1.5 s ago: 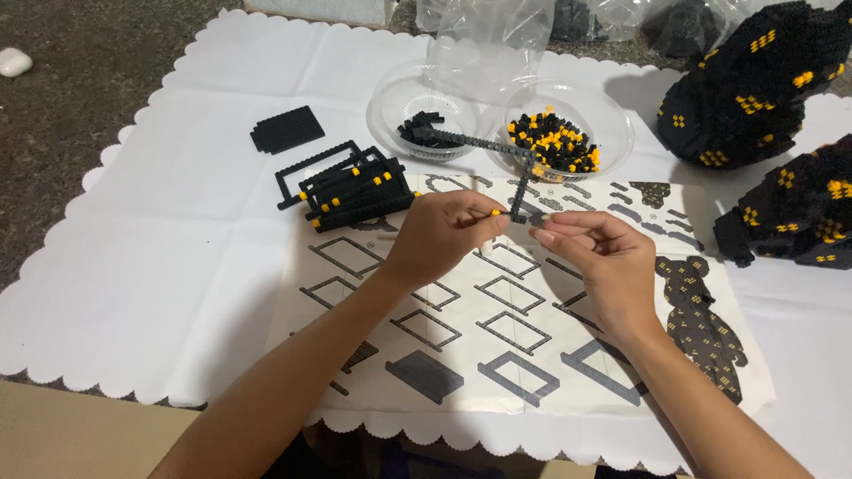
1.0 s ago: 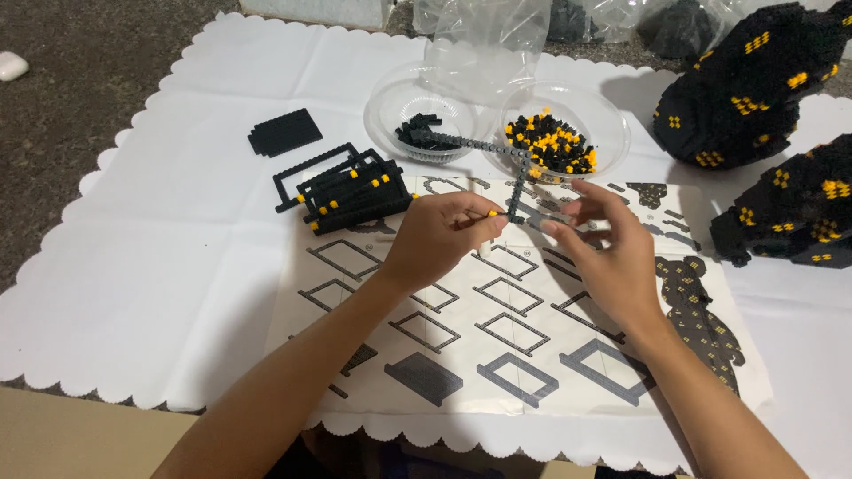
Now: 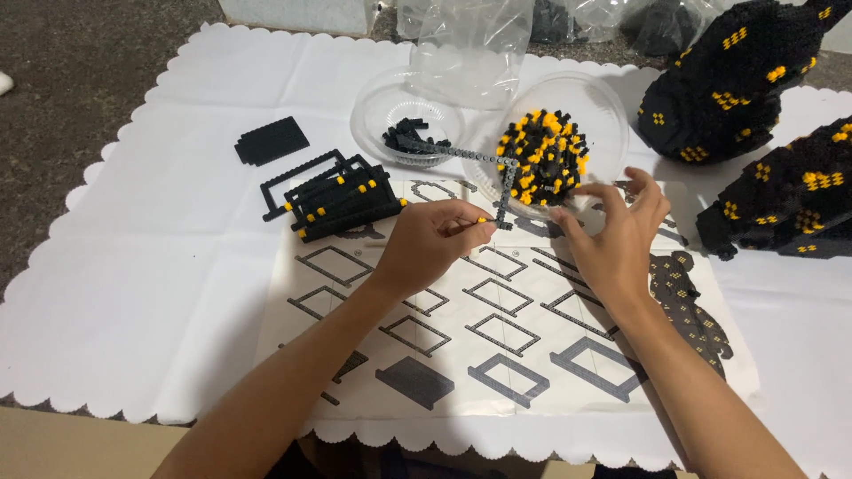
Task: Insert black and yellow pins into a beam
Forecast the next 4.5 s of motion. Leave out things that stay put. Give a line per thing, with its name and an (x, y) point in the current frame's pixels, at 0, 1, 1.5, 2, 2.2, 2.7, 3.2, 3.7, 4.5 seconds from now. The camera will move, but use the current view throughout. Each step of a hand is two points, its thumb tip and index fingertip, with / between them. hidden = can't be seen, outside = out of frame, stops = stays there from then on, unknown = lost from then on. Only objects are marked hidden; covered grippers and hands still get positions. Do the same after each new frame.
black L-shaped brick beam with yellow pin: (510, 174) (511, 174) (511, 176) (512, 177) (513, 179) (518, 181) (521, 183) (530, 199) (535, 195)
left hand: (489, 224)/(490, 223) (490, 227)/(492, 224) (490, 225)/(493, 221) (493, 227)/(496, 223) (492, 229)/(495, 225) (492, 232)/(493, 226) (496, 237)/(498, 231) (497, 253)/(496, 246) (495, 247)/(491, 234)
right hand: (559, 211)/(580, 195) (547, 214)/(579, 199) (564, 206)/(577, 204) (563, 202)/(576, 211) (573, 192)/(573, 204) (595, 190)/(583, 186) (557, 208)/(547, 211) (517, 245)/(510, 238) (522, 235)/(503, 235)

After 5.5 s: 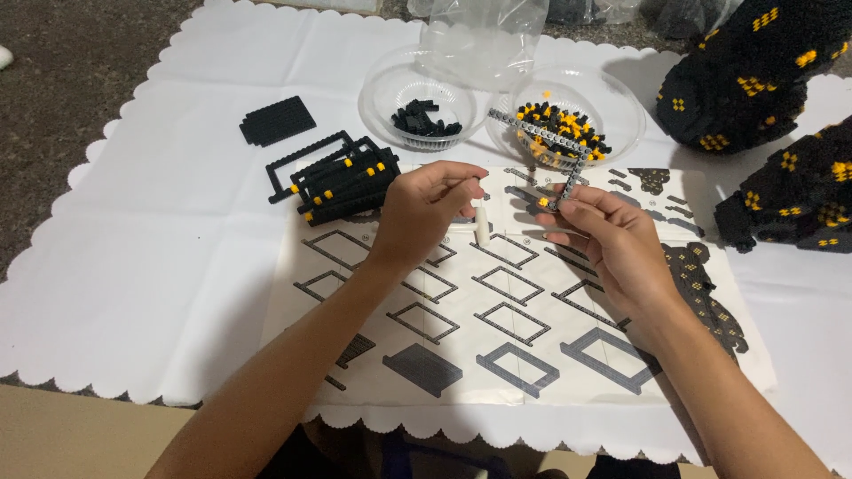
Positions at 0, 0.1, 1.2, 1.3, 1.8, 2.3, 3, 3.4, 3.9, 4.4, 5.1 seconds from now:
black L-shaped brick beam with yellow pin: (576, 165) (578, 165) (575, 168) (576, 169) (561, 177) (559, 177) (560, 176) (558, 178) (557, 181) (556, 181) (553, 190)
left hand: (470, 186)/(481, 176) (474, 189)/(482, 179) (471, 185)/(480, 179) (472, 186)/(481, 179) (501, 210)/(504, 207) (512, 215)/(511, 213) (513, 214)/(511, 213) (513, 215)/(510, 213) (512, 219)/(511, 212) (510, 223)/(513, 213) (511, 234)/(512, 224)
right hand: (566, 207)/(556, 194) (566, 208)/(556, 195) (555, 216)/(551, 198) (558, 217)/(552, 198) (536, 233)/(536, 210) (535, 233)/(534, 211) (533, 234)/(534, 213) (531, 235)/(533, 213) (531, 236)/(533, 212) (532, 239)/(534, 211) (524, 245)/(526, 213)

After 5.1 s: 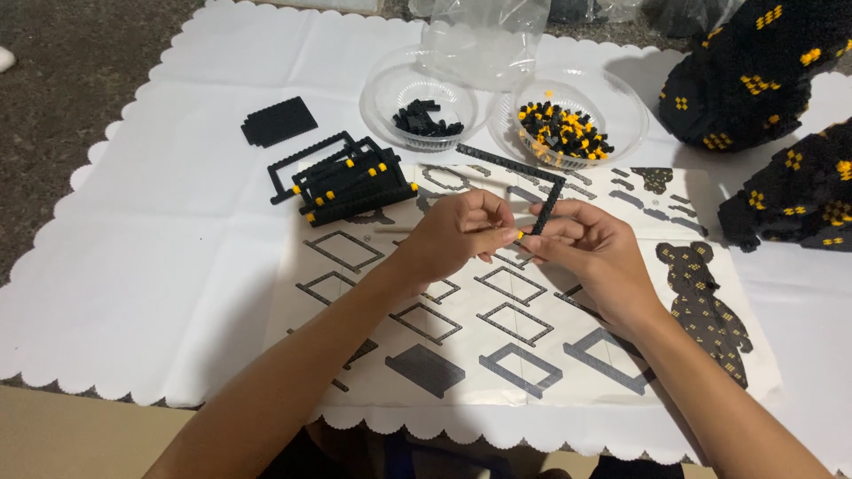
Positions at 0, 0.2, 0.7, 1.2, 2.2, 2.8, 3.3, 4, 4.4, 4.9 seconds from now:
black L-shaped brick beam with yellow pin: (555, 190) (556, 192) (537, 213) (520, 237) (525, 218) (531, 217) (521, 217) stops
small white mallet: hidden hidden (485, 239) (517, 207) (508, 255) (524, 231) (509, 250) (512, 250) (514, 248) (504, 224)
left hand: (513, 234)/(513, 224) (511, 232)/(511, 214) (466, 241)/(468, 230) (497, 218)/(500, 224) (491, 258)/(490, 259) (501, 236)/(491, 249) (495, 243)/(492, 246) (493, 255)/(489, 248) (499, 250)/(496, 255) (482, 226)/(481, 233)
right hand: (525, 246)/(528, 214) (525, 247)/(528, 215) (529, 263)/(532, 225) (524, 267)/(517, 250) (526, 264)/(519, 248) (530, 265)/(524, 246) (527, 263)/(521, 244) (528, 262)/(520, 248) (527, 264)/(518, 247) (525, 265)/(518, 240)

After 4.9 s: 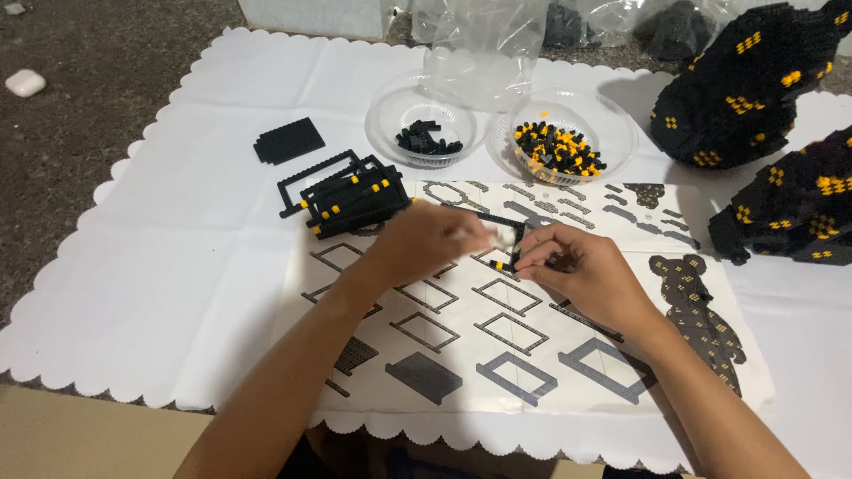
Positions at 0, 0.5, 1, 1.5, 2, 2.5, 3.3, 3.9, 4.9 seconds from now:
black L-shaped brick beam with yellow pin: (519, 232) (518, 220) (526, 202) (534, 189) (537, 188) (540, 190) (538, 190) (556, 179) (555, 181)
small white mallet: (503, 238) (470, 230) (471, 232) hidden hidden hidden hidden (472, 233) (472, 233)
stack of black and yellow brick frames: (355, 197) (355, 197) (355, 197) (355, 197) (355, 197) (355, 197) (355, 197) (355, 197) (339, 203)
left hand: (482, 240)/(482, 247) (455, 231)/(456, 224) (465, 221)/(469, 216) (497, 239)/(502, 235) (500, 242)/(505, 233) (496, 240)/(505, 233) (489, 236)/(498, 234) (430, 183)/(431, 152) (448, 190)/(435, 188)
right hand: (524, 278)/(517, 253) (517, 263)/(515, 233) (526, 253)/(533, 222) (531, 244)/(549, 208) (531, 246)/(558, 198) (524, 253)/(545, 204) (529, 243)/(524, 226) (549, 232)/(544, 218) (548, 232)/(542, 221)

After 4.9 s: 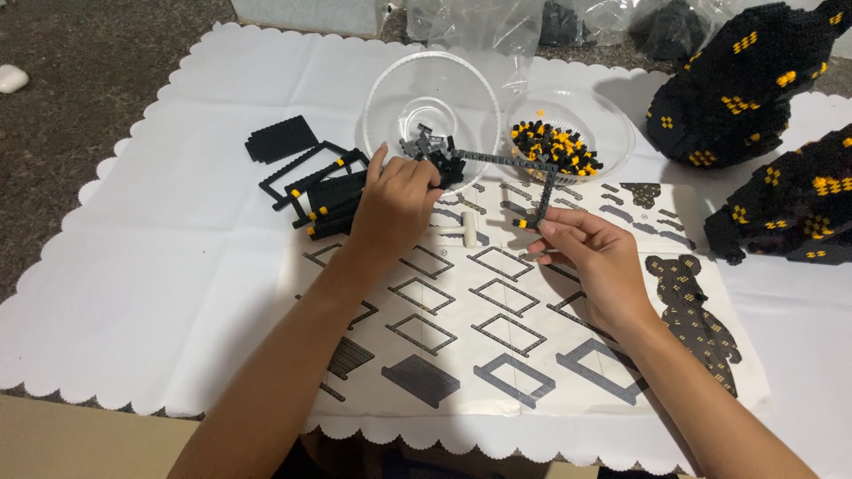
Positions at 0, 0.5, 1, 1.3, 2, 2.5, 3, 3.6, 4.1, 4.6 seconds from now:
small black brick: hidden hidden hidden (454, 198) (455, 195) (460, 198) (469, 205) (480, 207) (475, 212) (480, 215)
left hand: (444, 188)/(432, 185) (432, 194)/(438, 178) (443, 176)/(454, 165) (456, 192)/(461, 194) (450, 193)/(463, 184) (455, 204)/(467, 186) (475, 218)/(474, 187) (484, 215)/(485, 195) (473, 218)/(482, 197) (474, 221)/(483, 200)

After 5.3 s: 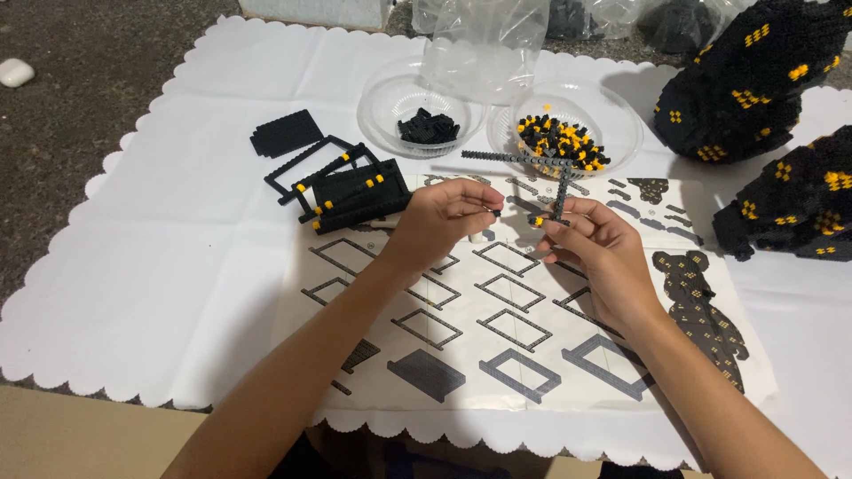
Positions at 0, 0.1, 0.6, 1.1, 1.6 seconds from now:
small black brick: (494, 213) (498, 216) (506, 223) (512, 226) (518, 227)
left hand: (490, 220)/(497, 201) (492, 224)/(500, 204) (507, 234)/(509, 206) (513, 234)/(519, 218) (516, 233)/(518, 220)
right hand: (551, 229)/(553, 210) (551, 231)/(552, 210) (547, 233)/(546, 212) (548, 229)/(539, 212) (542, 231)/(535, 216)

